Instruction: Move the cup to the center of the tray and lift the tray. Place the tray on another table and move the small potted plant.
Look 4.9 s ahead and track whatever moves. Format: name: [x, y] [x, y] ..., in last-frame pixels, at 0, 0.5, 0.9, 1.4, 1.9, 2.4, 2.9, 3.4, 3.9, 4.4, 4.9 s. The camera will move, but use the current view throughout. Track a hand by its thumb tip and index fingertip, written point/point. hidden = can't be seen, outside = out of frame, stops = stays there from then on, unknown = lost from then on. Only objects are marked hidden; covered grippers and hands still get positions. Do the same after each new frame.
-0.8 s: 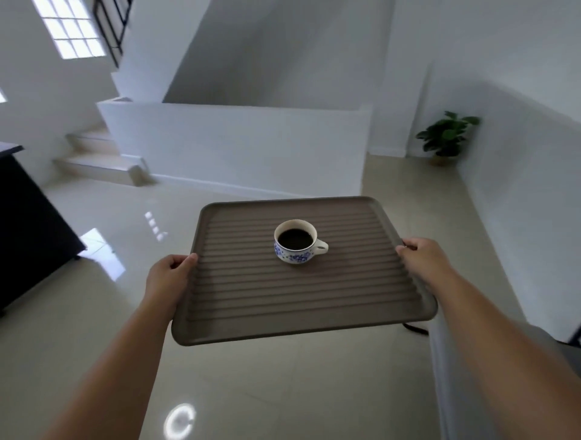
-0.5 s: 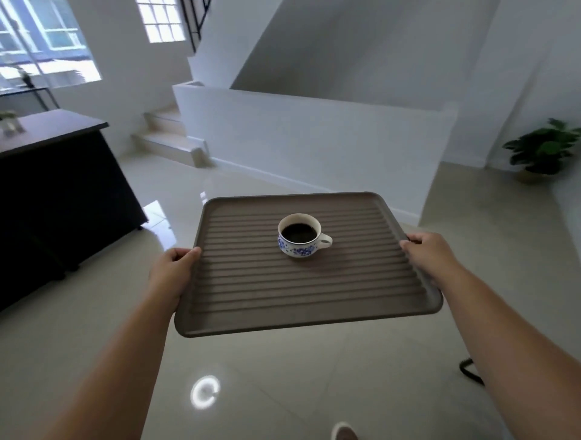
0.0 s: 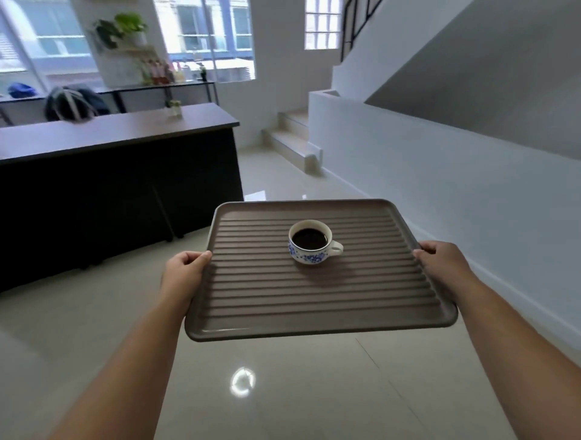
gray-brown ribbed tray: [314, 267] [262, 198] [239, 161] [220, 130] [195, 122] [182, 120] [176, 122] stops
blue and white coffee cup: [310, 242] [257, 179] [235, 146] [215, 120] [190, 112] [177, 112] [172, 114] stops
left hand: [211, 252]/[212, 259] [186, 191]/[188, 197] [178, 154]/[180, 161] [173, 130]/[172, 136] [151, 122]/[150, 126] [142, 121]/[141, 123] [137, 121]/[137, 124] [137, 125]/[137, 128] [138, 126]/[134, 128] [169, 116]/[163, 112] [169, 117]/[164, 111]
right hand: [414, 252]/[407, 251] [325, 177]/[321, 179] [289, 148]/[285, 149] [258, 118]/[255, 120] [228, 110]/[226, 112] [212, 110]/[210, 112] [205, 114]/[205, 115] [204, 115]/[204, 115] [199, 112]/[199, 109] [179, 116]/[177, 114] [180, 116]/[177, 114]

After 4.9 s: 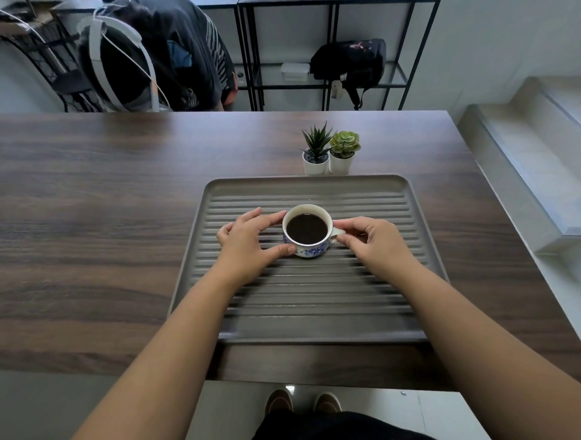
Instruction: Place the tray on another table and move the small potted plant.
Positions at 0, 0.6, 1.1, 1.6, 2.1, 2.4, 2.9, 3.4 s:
spiky succulent in white pot: [316, 153] [316, 153] [316, 153] [316, 153] [318, 146] [357, 110] [424, 88] [418, 101]
rosette succulent in white pot: [342, 152] [342, 152] [342, 152] [342, 152] [345, 149] [391, 120] [469, 93] [454, 108]
left hand: [296, 246]/[289, 208] [188, 247]/[200, 217] [221, 206]/[225, 184] [316, 169]/[297, 139] [332, 157]/[321, 141] [374, 126]/[360, 108] [445, 101]/[419, 86] [433, 112]/[418, 100]
right hand: [339, 238]/[331, 223] [424, 236]/[416, 217] [413, 206]/[415, 186] [337, 169]/[362, 136] [334, 159]/[355, 136] [378, 129]/[403, 110] [462, 100]/[484, 82] [446, 114]/[465, 100]

